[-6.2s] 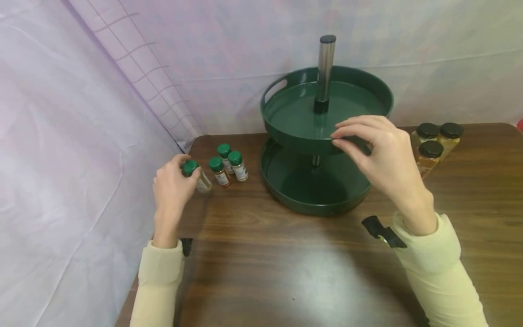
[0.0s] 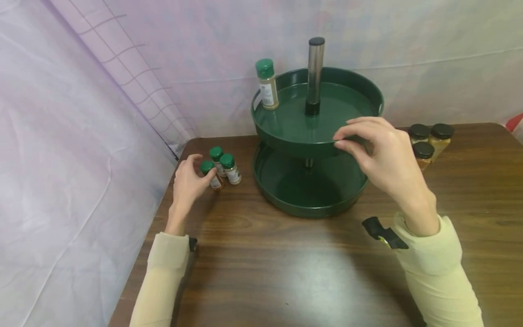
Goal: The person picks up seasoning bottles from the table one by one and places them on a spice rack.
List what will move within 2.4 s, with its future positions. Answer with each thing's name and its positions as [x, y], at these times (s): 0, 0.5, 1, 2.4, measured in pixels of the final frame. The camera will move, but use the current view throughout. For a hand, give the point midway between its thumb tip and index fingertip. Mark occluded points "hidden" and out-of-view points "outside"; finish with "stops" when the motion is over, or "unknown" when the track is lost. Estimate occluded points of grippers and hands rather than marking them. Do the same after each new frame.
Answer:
green-capped bottle of red seasoning: [212, 175] [211, 175] [204, 171] [219, 92]
left hand: [207, 162] [208, 167] [199, 162] [214, 75]

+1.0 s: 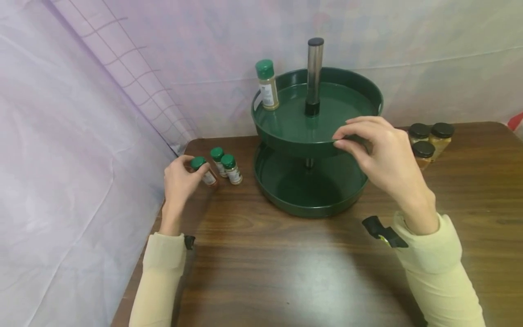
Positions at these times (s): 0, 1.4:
green-capped bottle of red seasoning: [205, 172] [219, 93]
left hand: [200, 162] [214, 76]

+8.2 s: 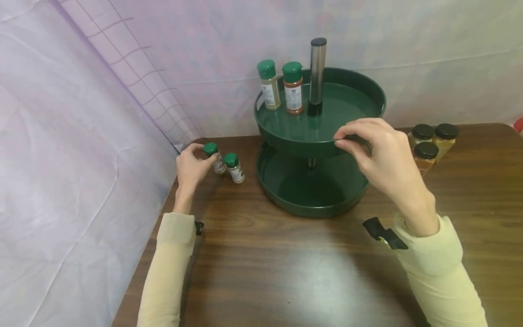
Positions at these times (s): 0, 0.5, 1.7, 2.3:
green-capped bottle of pale seasoning: [216, 159] [203, 147] [219, 95] hidden
left hand: [210, 151] [196, 140] [209, 84] unknown

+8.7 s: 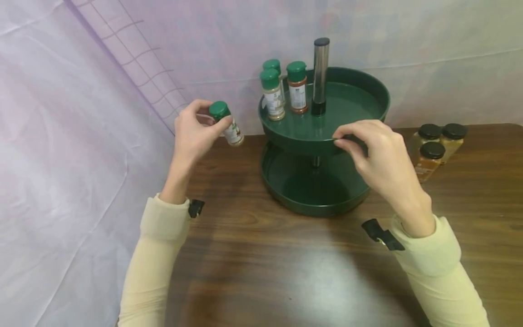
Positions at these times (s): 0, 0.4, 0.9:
green-capped bottle with leafy label: [228, 124] [233, 106] hidden
left hand: [223, 114] [227, 95] unknown

